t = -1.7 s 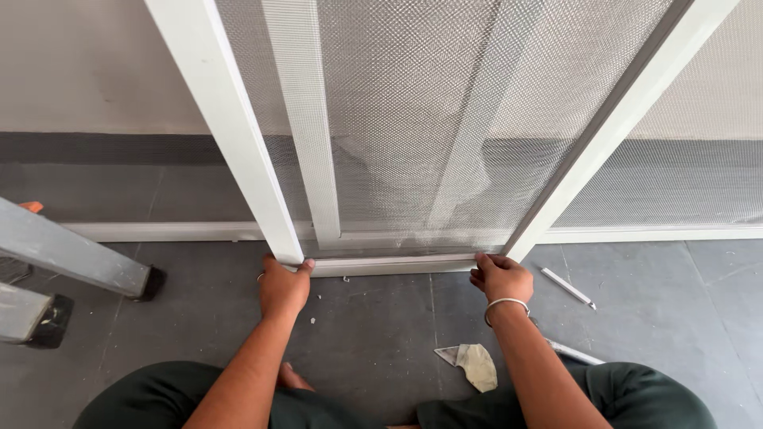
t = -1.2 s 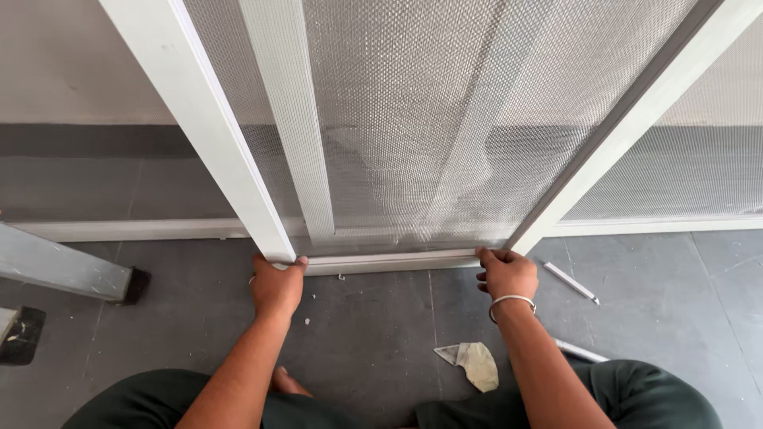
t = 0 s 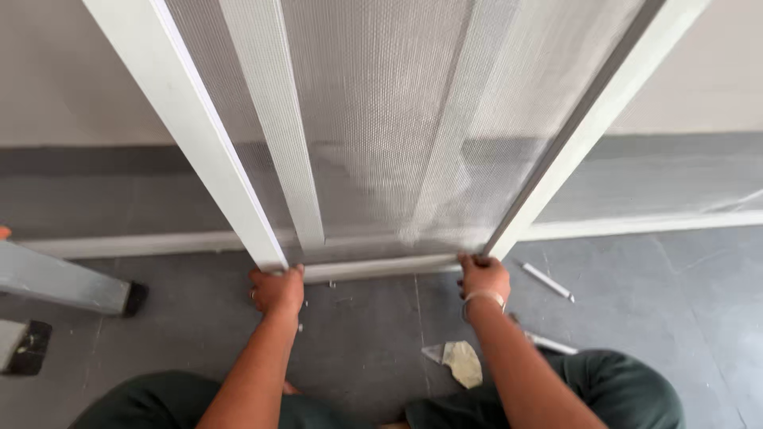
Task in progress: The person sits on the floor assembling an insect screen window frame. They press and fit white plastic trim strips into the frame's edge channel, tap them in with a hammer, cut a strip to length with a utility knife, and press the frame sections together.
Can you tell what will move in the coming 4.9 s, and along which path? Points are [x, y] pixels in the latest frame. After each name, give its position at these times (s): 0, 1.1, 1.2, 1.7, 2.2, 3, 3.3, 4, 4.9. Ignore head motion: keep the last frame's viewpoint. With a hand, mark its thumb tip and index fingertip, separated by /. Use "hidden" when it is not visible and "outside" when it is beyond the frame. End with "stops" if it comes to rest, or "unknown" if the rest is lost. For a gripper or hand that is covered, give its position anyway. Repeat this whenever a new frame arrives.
ball-peen hammer: [548, 343] [548, 343] [548, 343] [548, 343] [548, 343] [548, 343] [548, 343] [548, 343] [523, 263]
long white plastic trim strip: [381, 263] [358, 260] [361, 266] [360, 278] [359, 276] [361, 276] [361, 269] [378, 265] [440, 263]
left hand: [302, 266]/[257, 267] [303, 268]/[270, 269] [302, 265]/[268, 266] [301, 264]/[271, 261] [299, 265]/[275, 263] [303, 265]/[269, 262] [302, 267]/[270, 265] [300, 274]/[255, 281] [387, 272]/[393, 255]
right hand: [461, 258]/[470, 265] [428, 269]/[417, 259] [433, 267]/[421, 257] [433, 259]/[421, 251] [430, 265]/[421, 255] [423, 268]/[409, 260] [422, 272]/[408, 262] [426, 283]/[408, 261] [514, 285]/[527, 267]

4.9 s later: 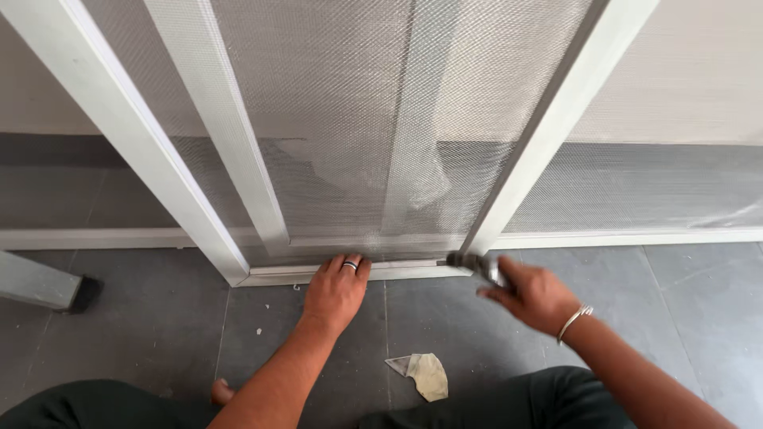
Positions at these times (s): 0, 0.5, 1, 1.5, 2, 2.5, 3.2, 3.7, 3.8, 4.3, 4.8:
ball-peen hammer: [491, 272] [466, 260] [454, 269] [417, 259] [398, 273] [367, 265] [302, 258] [262, 267] [260, 265] [362, 332] [402, 329]
long white plastic trim strip: [358, 266] [350, 267] [351, 268] [348, 266] [349, 267] [329, 264] stops
left hand: [357, 277]/[364, 260] [358, 277]/[363, 259] [359, 278]/[364, 258] [360, 277]/[365, 261] [347, 283]/[349, 270] [315, 303]/[316, 267] [240, 283]/[208, 259] [242, 284]/[243, 277] [242, 285]/[242, 277] [236, 296]/[234, 293] [265, 325]/[257, 314]
right hand: [485, 294]/[500, 276] [456, 276]/[460, 249] [450, 279]/[456, 258] [416, 271]/[424, 249] [398, 272]/[408, 254] [369, 269]/[382, 254] [311, 266]/[324, 246] [274, 275]/[293, 259] [275, 274]/[293, 260] [363, 342]/[361, 318] [393, 328]/[390, 308]

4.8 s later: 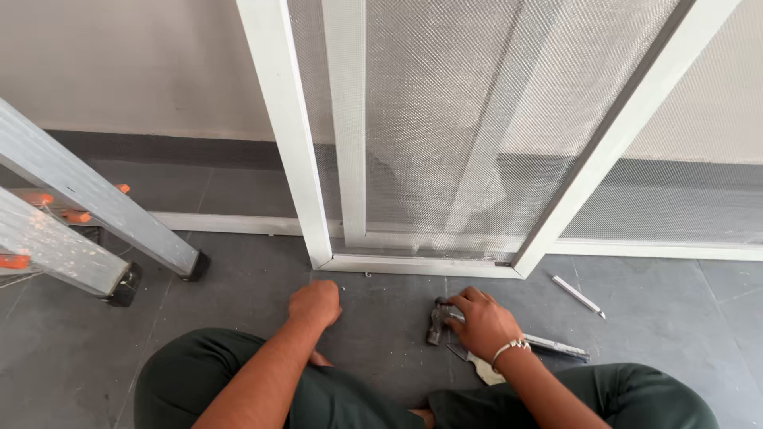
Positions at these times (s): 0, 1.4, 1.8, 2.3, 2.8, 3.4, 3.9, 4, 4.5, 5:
ball-peen hammer: [465, 321] [484, 329] stops
left hand: [337, 310]/[329, 301] [324, 263]/[312, 257] [326, 261]/[314, 255] [323, 265]/[314, 258] stops
right hand: [453, 322]/[451, 304] [341, 259]/[353, 262] [347, 258]/[351, 263] [345, 275]/[347, 260] [360, 282]/[361, 274] [345, 260]/[351, 256] [345, 272]/[346, 263] [342, 279]/[341, 260] [341, 288]/[342, 258] [346, 296]/[349, 291]

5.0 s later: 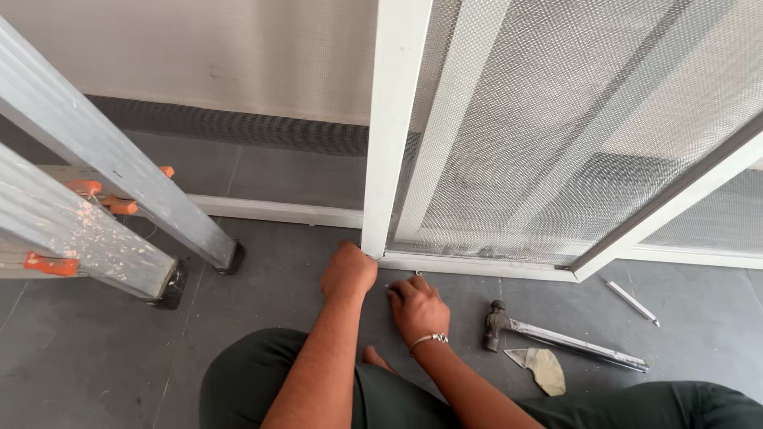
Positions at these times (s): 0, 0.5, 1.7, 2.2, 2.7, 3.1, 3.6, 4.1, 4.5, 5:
small metal clip: [417, 273] [412, 274] [387, 253] [391, 263] [397, 253] [394, 254] [387, 253] stops
left hand: [368, 257]/[351, 253] [368, 251]/[353, 244] [369, 251]/[352, 245] [391, 262]/[389, 271] [391, 252]/[392, 258] [391, 254]/[395, 261] [369, 258]/[344, 252] [370, 256]/[354, 250] stops
right hand: [392, 293]/[395, 288] [414, 277]/[416, 274] [390, 255]/[393, 251] [401, 265]/[400, 260] [399, 260]/[404, 251] [403, 259]/[402, 251] [387, 257]/[390, 254] stops

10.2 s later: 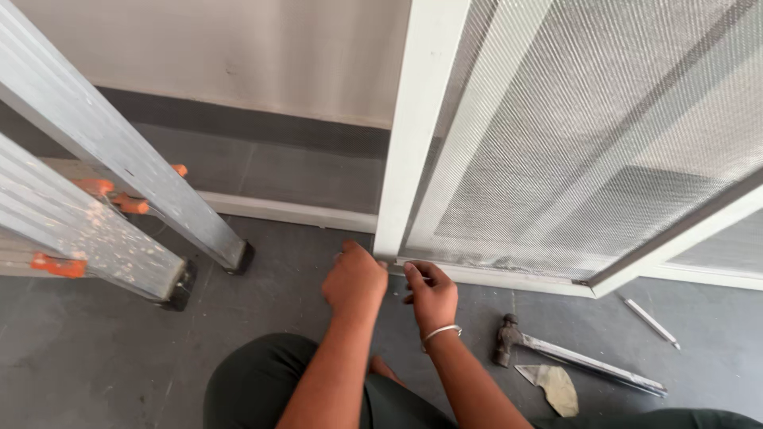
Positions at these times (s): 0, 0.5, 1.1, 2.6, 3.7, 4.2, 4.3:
left hand: [381, 262]/[355, 255] [407, 270]/[401, 269] [382, 272]/[395, 265] [379, 253]/[371, 242] stops
right hand: [410, 266]/[411, 264] [413, 274]/[410, 272] [414, 269]/[412, 263] [401, 265]/[403, 263] [400, 286]/[401, 260] [407, 291]/[408, 259] [403, 295]/[403, 262]

